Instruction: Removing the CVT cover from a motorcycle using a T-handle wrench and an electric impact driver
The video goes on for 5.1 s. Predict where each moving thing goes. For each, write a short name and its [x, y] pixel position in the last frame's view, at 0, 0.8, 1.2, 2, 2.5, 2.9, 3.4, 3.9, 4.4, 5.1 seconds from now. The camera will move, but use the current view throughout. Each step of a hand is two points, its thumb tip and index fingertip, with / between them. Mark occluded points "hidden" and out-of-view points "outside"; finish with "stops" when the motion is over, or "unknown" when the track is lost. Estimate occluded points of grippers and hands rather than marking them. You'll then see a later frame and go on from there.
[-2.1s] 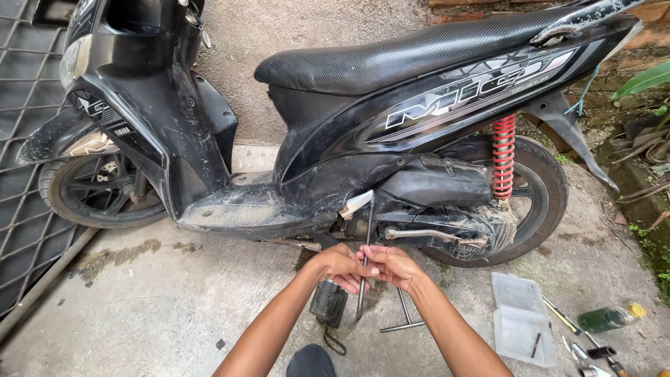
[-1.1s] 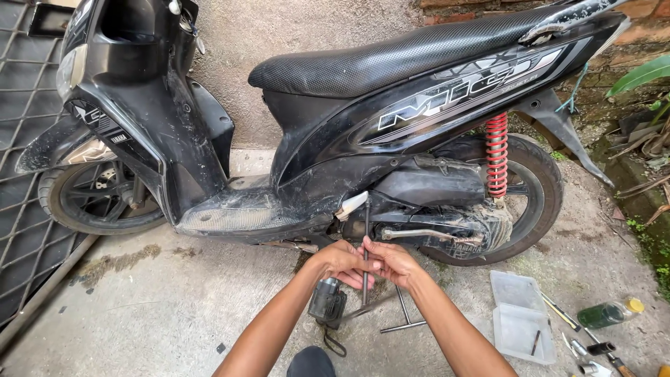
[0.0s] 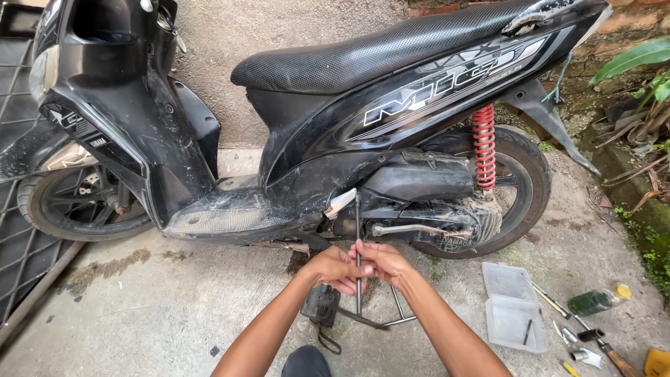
T-handle socket wrench: [358, 260] [359, 258] [361, 261] [354, 259] [356, 267] [395, 316] outside [418, 365] [355, 311] [343, 298]
short bolt: hidden hidden hidden hidden hidden [407, 253] [475, 302] [531, 342] stops
left hand: [368, 268]/[363, 278] [369, 258]/[367, 273] [365, 266]/[362, 276] [363, 250]/[368, 260] [362, 252]/[371, 267] [397, 333]/[399, 344] outside [421, 365]/[426, 372] [363, 317]/[365, 322] [350, 294]/[353, 301]
right hand: [355, 239]/[352, 247] [354, 236]/[350, 243] [357, 241]/[352, 242] [365, 222]/[365, 212] [364, 215]/[361, 198] [404, 268]/[407, 252] [500, 327]/[497, 324] [475, 361]/[470, 349] [369, 362]/[372, 335] [352, 340]/[353, 314]

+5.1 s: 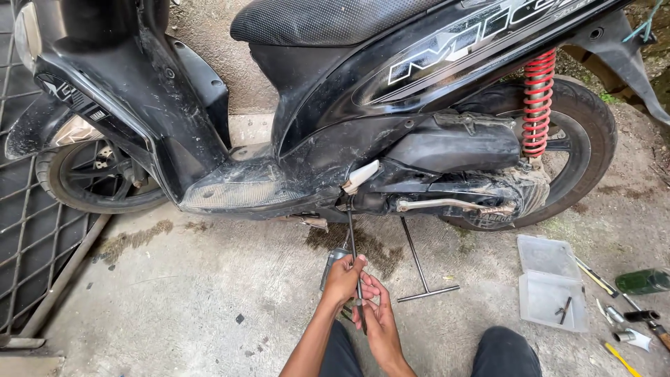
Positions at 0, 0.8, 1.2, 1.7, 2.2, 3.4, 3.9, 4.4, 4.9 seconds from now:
T-handle socket wrench: [355, 262] [357, 261] [356, 260] [345, 257] [336, 253] stops
left hand: [363, 258]/[366, 265] [366, 258]/[367, 266] [365, 257]/[366, 267] [349, 297]/[333, 272] [359, 299]/[331, 270] [289, 311]/[335, 276] [341, 306]/[338, 302] [284, 317]/[256, 320] [339, 244]/[335, 247]
right hand: [364, 304]/[366, 278] [366, 302]/[370, 280] [364, 302]/[367, 278] [343, 294]/[334, 279] [386, 289]/[364, 293] [343, 255]/[355, 249] [337, 257]/[329, 263] [335, 257]/[326, 257] [336, 254]/[338, 262]

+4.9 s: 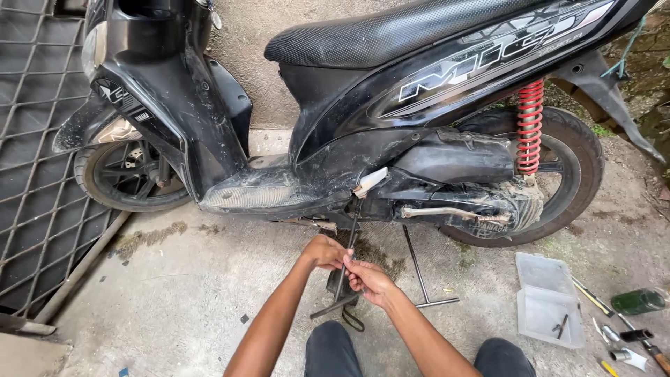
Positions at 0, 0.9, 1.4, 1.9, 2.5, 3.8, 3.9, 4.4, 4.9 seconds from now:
right hand: [346, 258]/[347, 266] [345, 267]/[337, 271] [345, 269]/[335, 275] [344, 271]/[337, 275] [344, 279]/[337, 280] [349, 278]/[342, 281] [349, 275]/[343, 281] [352, 279]/[341, 283] [354, 287]/[341, 286]

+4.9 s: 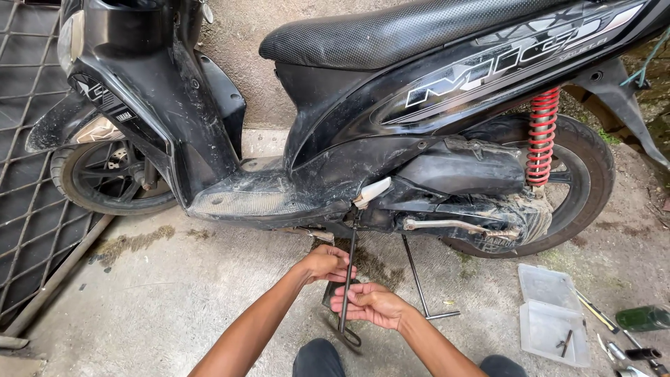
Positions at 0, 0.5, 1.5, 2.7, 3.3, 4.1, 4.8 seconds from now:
T-handle socket wrench: [350, 272] [351, 274] [347, 276] [346, 272] [353, 283] [374, 307] [527, 370]
long bolt: hidden hidden hidden hidden hidden [365, 236] [477, 307]
left hand: [348, 261]/[350, 260] [352, 257]/[354, 259] [356, 270]/[343, 273] [353, 255]/[352, 255] [355, 220]/[356, 229] [366, 258]/[373, 262] [523, 340]/[515, 322]
right hand: [350, 293]/[336, 291] [349, 293]/[338, 293] [342, 288]/[334, 292] [344, 287]/[338, 289] [340, 287]/[345, 304] [362, 353]/[366, 365] outside

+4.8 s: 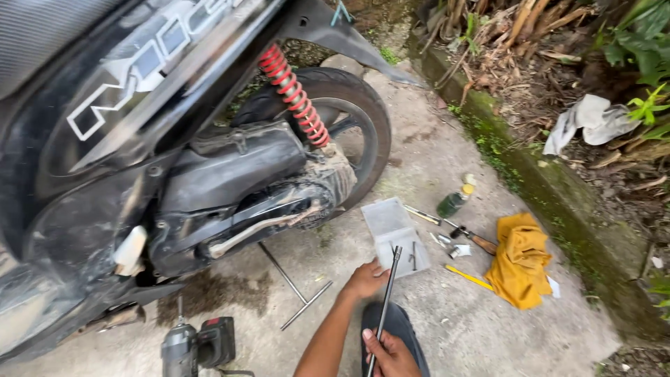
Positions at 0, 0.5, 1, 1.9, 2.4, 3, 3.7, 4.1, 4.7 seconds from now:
T-handle socket wrench: [383, 314] [344, 315] [337, 300] [323, 312] stops
long bolt: [344, 271] [420, 269] stops
black plastic CVT duct cover: [191, 241] [191, 241] [203, 245] [213, 242] [212, 279] [188, 347] outside outside outside
left hand: [385, 276]/[377, 262] [283, 302]/[292, 298] [163, 266]/[190, 260] [170, 262]/[201, 277] [166, 326]/[194, 313] outside/[138, 373] outside outside outside
right hand: [368, 336]/[369, 354] [333, 322]/[336, 335] [331, 314]/[339, 322] [241, 216]/[256, 203] [253, 255]/[255, 226] [238, 328]/[241, 309] outside outside outside

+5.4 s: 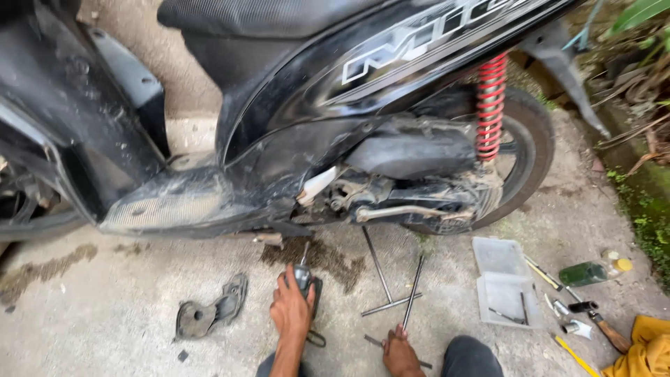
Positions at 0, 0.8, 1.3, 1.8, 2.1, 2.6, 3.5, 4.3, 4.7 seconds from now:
T-handle socket wrench: [409, 306] [411, 308] [432, 300] [511, 268] [518, 254] [524, 244] [510, 237] [522, 236] [516, 236]
left hand: [309, 283]/[287, 263] [306, 290]/[284, 268] [314, 291]/[287, 264] [463, 241]/[466, 246] [500, 234]/[492, 221] [509, 251]/[511, 260] [499, 276]/[516, 305] [482, 261]/[507, 259] [511, 253]/[519, 263]
right hand: [386, 340]/[393, 330] [397, 337]/[404, 337] [414, 331]/[416, 330] [547, 320]/[506, 291] [559, 283]/[510, 270] [595, 276]/[511, 259] [548, 247]/[544, 290] [466, 305]/[476, 288] [639, 295]/[567, 272]

